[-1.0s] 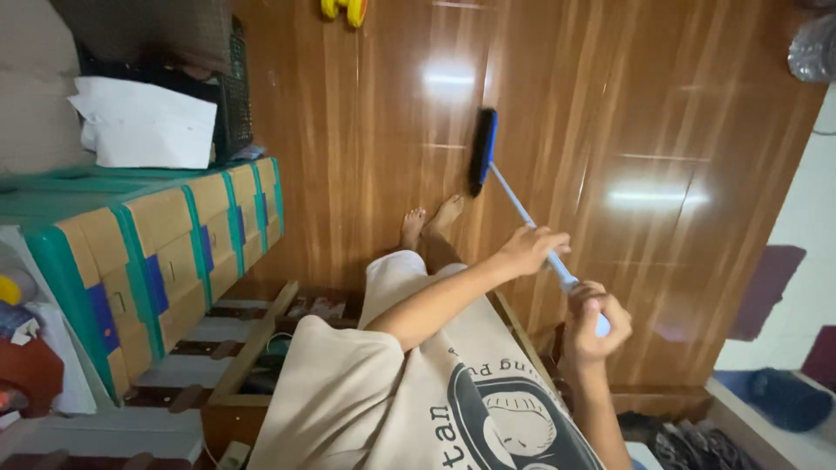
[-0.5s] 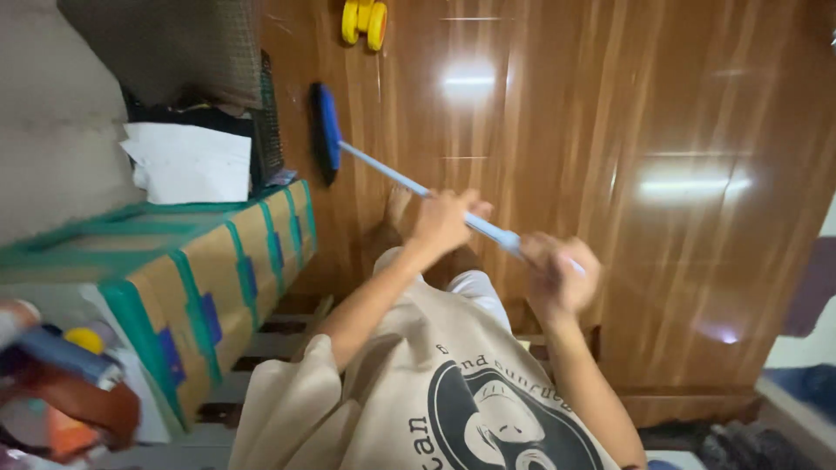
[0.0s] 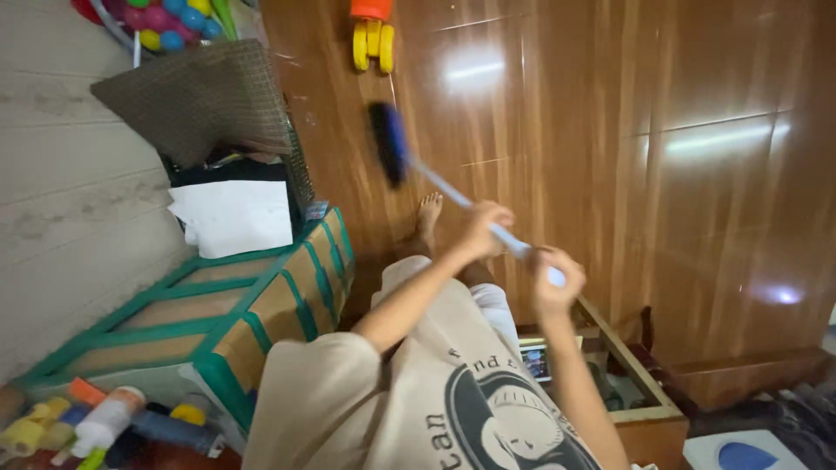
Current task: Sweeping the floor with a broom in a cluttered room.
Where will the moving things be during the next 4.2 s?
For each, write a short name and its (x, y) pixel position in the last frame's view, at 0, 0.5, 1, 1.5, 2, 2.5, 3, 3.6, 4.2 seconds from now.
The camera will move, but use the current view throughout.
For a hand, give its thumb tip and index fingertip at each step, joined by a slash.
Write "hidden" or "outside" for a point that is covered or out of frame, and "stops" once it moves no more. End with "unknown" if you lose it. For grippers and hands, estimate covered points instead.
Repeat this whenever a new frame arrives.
blue broom with light blue handle: (451, 192) (557, 199) (382, 175) (597, 147) (711, 102) (531, 39) outside outside outside
left hand: (504, 223)/(505, 221) (601, 251)/(589, 246) (438, 194)/(435, 194) (625, 195)/(627, 197) (716, 182)/(723, 176) (558, 109)/(563, 105) (665, 79)/(665, 77) outside outside
right hand: (538, 253)/(534, 256) (602, 299)/(596, 312) (474, 210)/(473, 219) (676, 224)/(662, 234) outside (618, 104)/(611, 123) (717, 22)/(709, 48) outside outside

